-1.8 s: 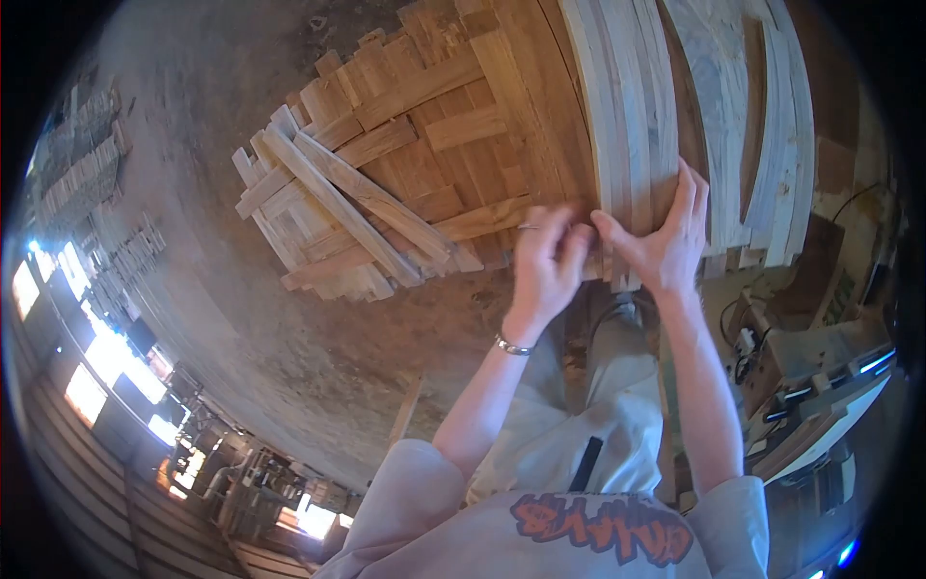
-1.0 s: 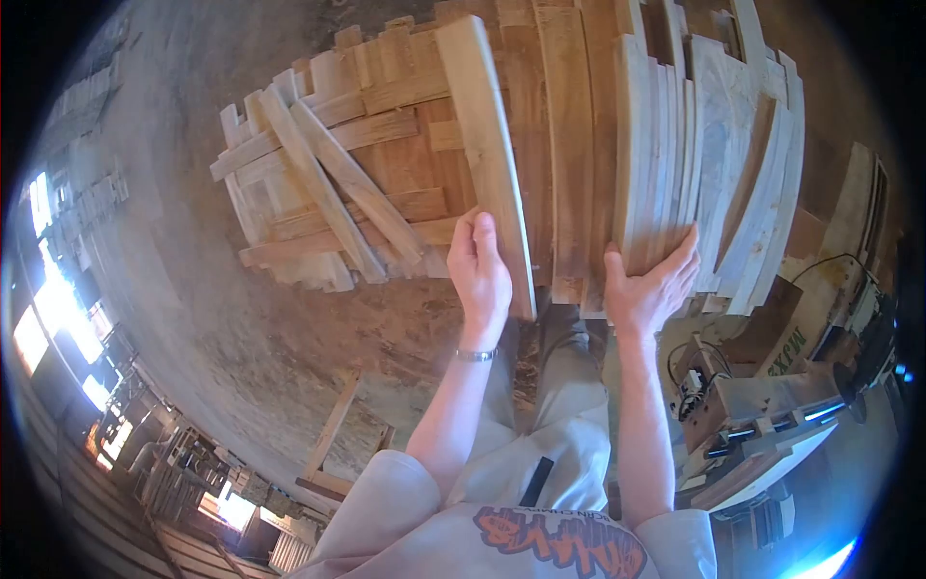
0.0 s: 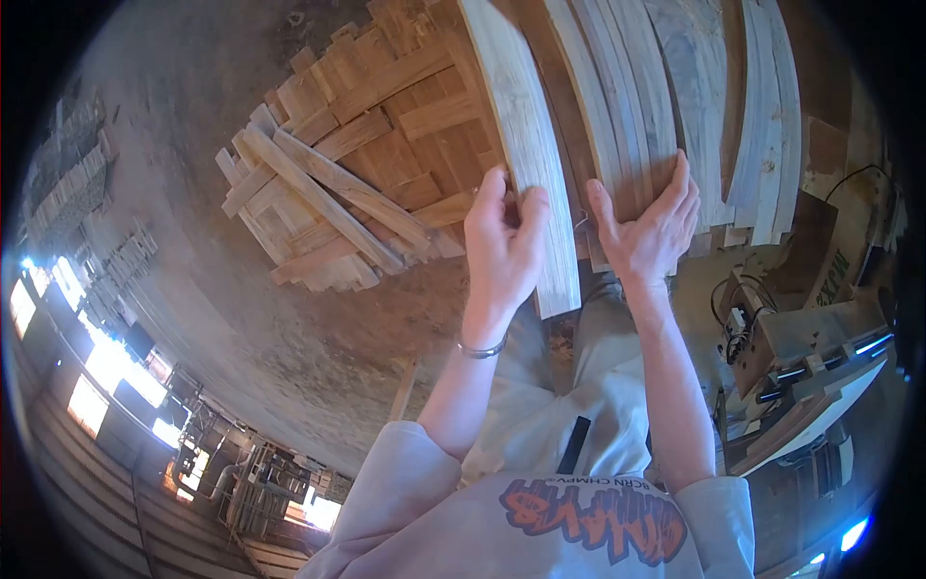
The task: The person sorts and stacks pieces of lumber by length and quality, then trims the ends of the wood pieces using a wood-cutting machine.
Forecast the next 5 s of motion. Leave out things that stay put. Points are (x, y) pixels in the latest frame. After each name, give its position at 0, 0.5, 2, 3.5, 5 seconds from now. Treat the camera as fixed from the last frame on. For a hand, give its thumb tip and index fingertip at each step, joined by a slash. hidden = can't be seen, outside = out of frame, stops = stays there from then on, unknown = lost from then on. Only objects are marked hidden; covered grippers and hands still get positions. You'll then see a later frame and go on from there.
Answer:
bundle of wooden slats: (622, 109) (622, 109) (622, 109) (622, 109) (645, 199)
pale wooden slat: (527, 145) (579, 91) hidden hidden hidden
pale wooden slat: hidden hidden (437, 160) (560, 131) hidden
left hand: (542, 188)/(536, 186) (600, 198)/(585, 174) (393, 197)/(522, 138) (600, 199)/(578, 177) (605, 186)/(581, 175)
right hand: (593, 184)/(685, 153) (613, 179)/(685, 153) (593, 185)/(682, 154) (626, 179)/(684, 154) (699, 274)/(645, 252)

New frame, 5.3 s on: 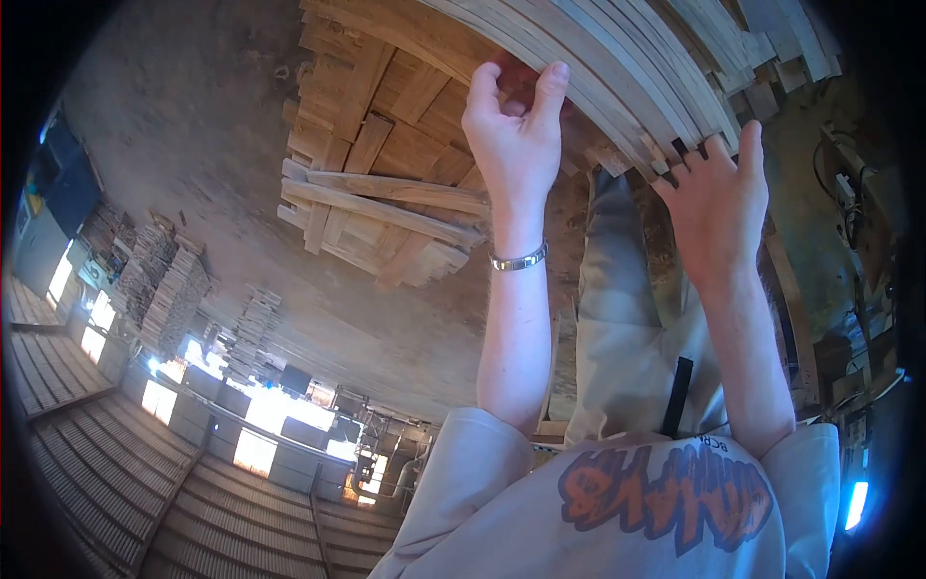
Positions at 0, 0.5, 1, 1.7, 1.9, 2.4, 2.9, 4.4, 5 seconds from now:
bundle of wooden slats: (608, 65) (609, 61) (606, 51) outside stops
pale wooden slat: hidden hidden hidden (433, 43) (413, 44) (338, 109) (250, 233) (420, 18) (479, 21)
left hand: (561, 65)/(531, 60) (546, 56)/(517, 50) (556, 69)/(522, 62) (516, 109)/(490, 107) (508, 110)/(481, 109) (402, 177)/(393, 154) (378, 238)/(319, 205) outside (495, 78)/(462, 78)
right hand: (752, 128)/(690, 126) (746, 111)/(692, 123) (732, 104)/(674, 111) (547, 78)/outside (547, 80)/outside (547, 75)/outside (551, 78)/outside (521, 87)/outside (526, 79)/outside

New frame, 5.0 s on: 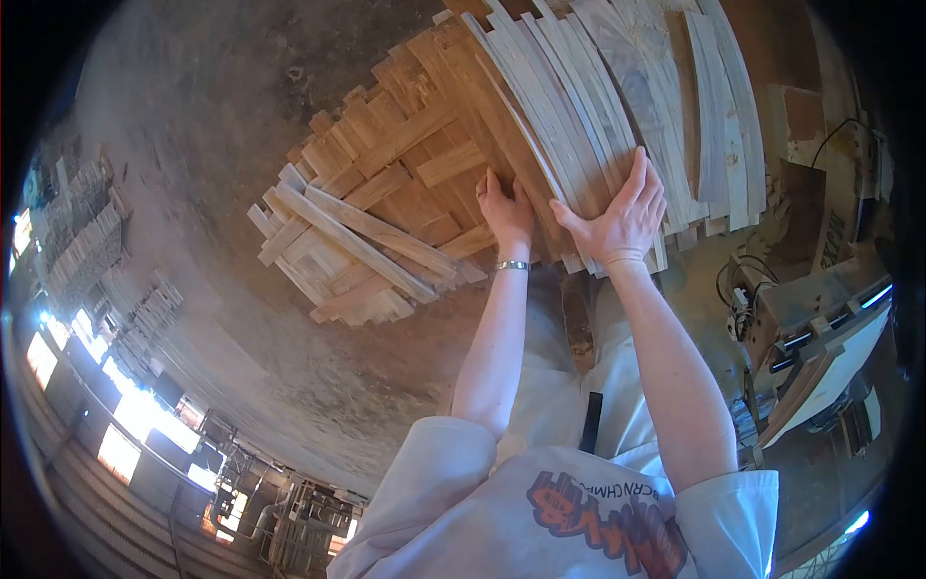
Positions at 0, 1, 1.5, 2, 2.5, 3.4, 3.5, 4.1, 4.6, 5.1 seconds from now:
bundle of wooden slats: (564, 130) (564, 130) (564, 130) (564, 130) (564, 130) (564, 130) (564, 130) (549, 341) outside outside
brown-streaked wooden slat: (485, 123) (397, 253) (407, 206) (440, 165) (421, 155) (443, 248) (441, 251) hidden hidden hidden
left hand: (516, 180)/(489, 169) (341, 250)/(321, 190) (387, 197)/(418, 152) (483, 212)/(488, 194) (470, 253)/(461, 229) (470, 288)/(464, 272) (464, 270)/(458, 255) (604, 449)/(552, 324) outside/(507, 551) outside
right hand: (560, 202)/(647, 148) (559, 201)/(647, 149) (558, 200)/(644, 149) (564, 203)/(651, 151) (576, 209)/(661, 155) (584, 219)/(661, 162) (587, 220)/(663, 160) (624, 476)/(695, 344) (797, 561)/(792, 549) outside

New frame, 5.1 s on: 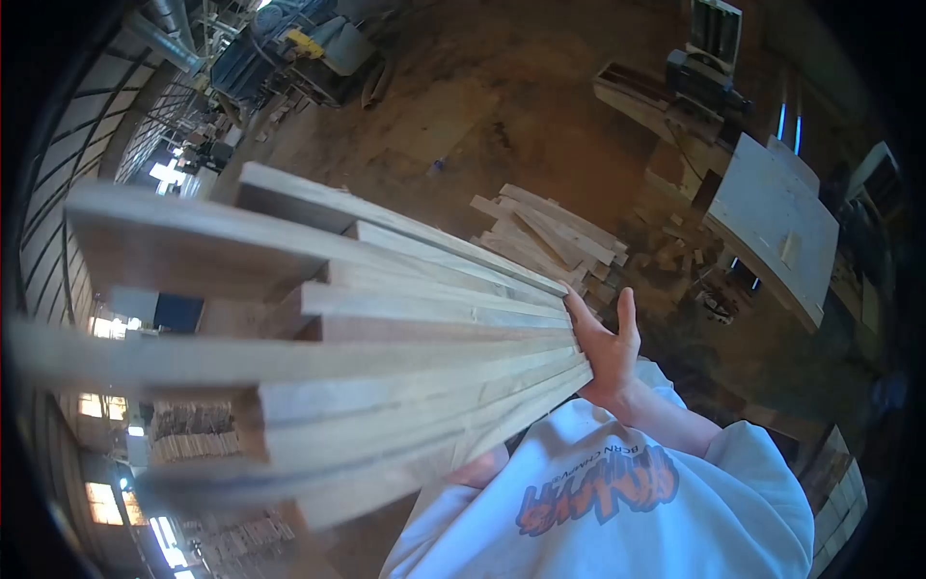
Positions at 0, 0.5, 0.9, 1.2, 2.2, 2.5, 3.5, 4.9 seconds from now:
bundle of wooden slats: (391, 340) (491, 269) (731, 134) (741, 144) (737, 220) (737, 223) (730, 192) (731, 197)
left hand: (450, 407)/(447, 367) (562, 344)/(553, 281) (773, 168)/(757, 141) (733, 106)/(721, 107) (705, 153)/(698, 159) (709, 156)/(702, 167) (706, 158)/(700, 160) (704, 150)/(697, 149)
right hand: (634, 290)/(548, 288) (685, 274)/(650, 258) (805, 203)/(804, 130) (781, 162)/(782, 113) (737, 160)/(750, 155) (735, 166)/(753, 156) (741, 168)/(755, 156) (741, 172)/(756, 155)

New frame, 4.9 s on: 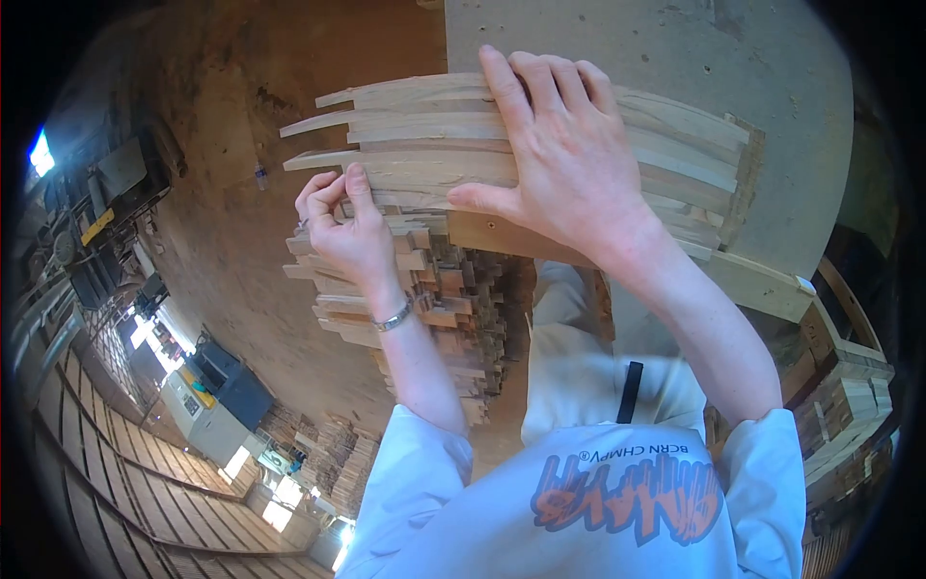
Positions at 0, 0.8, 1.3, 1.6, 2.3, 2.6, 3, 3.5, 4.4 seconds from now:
bundle of wooden slats: (514, 152) (495, 151) (498, 148) (503, 142) (483, 145) (480, 143) (478, 142) (465, 142) (442, 143)
sliding saw table: (666, 80) (666, 80) (666, 80) (666, 80) (666, 80) (666, 80) (666, 80) (664, 28) (672, 42)
left hand: (357, 169)/(348, 177) (298, 160)/(287, 154) (371, 152)/(360, 150) (355, 128)/(345, 121) (318, 130)/(276, 124) (316, 131)/(284, 124) (360, 114)/(351, 113) (362, 208)/(333, 79) (337, 197)/(308, 85)

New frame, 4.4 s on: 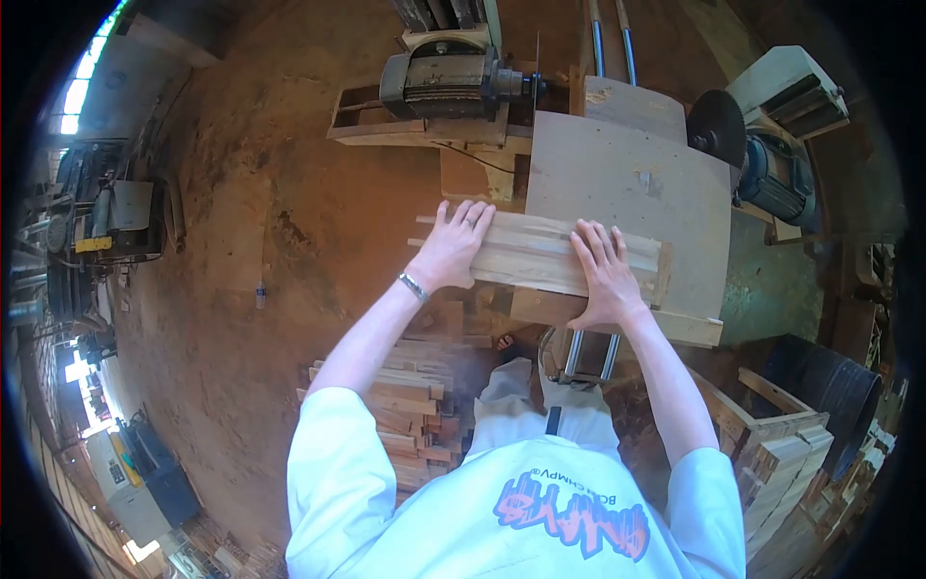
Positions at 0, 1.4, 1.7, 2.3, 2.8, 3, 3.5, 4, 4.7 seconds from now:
bundle of wooden slats: (547, 253) (548, 249) (560, 240) (589, 250) (560, 372) (545, 412) (590, 519) outside outside
sliding saw table: (629, 217) (622, 229) (625, 226) (626, 224) (610, 332) (595, 382) (590, 417) stops
bunch of short wood offcuts: hidden hidden (496, 227) (440, 278) (420, 481) (419, 498) (470, 525) (659, 514) (807, 538)
left hand: (468, 275)/(489, 208) (473, 263)/(495, 205) (477, 255)/(498, 196) (437, 317)/(411, 255) (437, 508)/(404, 470) (437, 525)/(402, 482) (462, 548)/(451, 504) (656, 523)/(666, 501) (738, 552)/(744, 544)

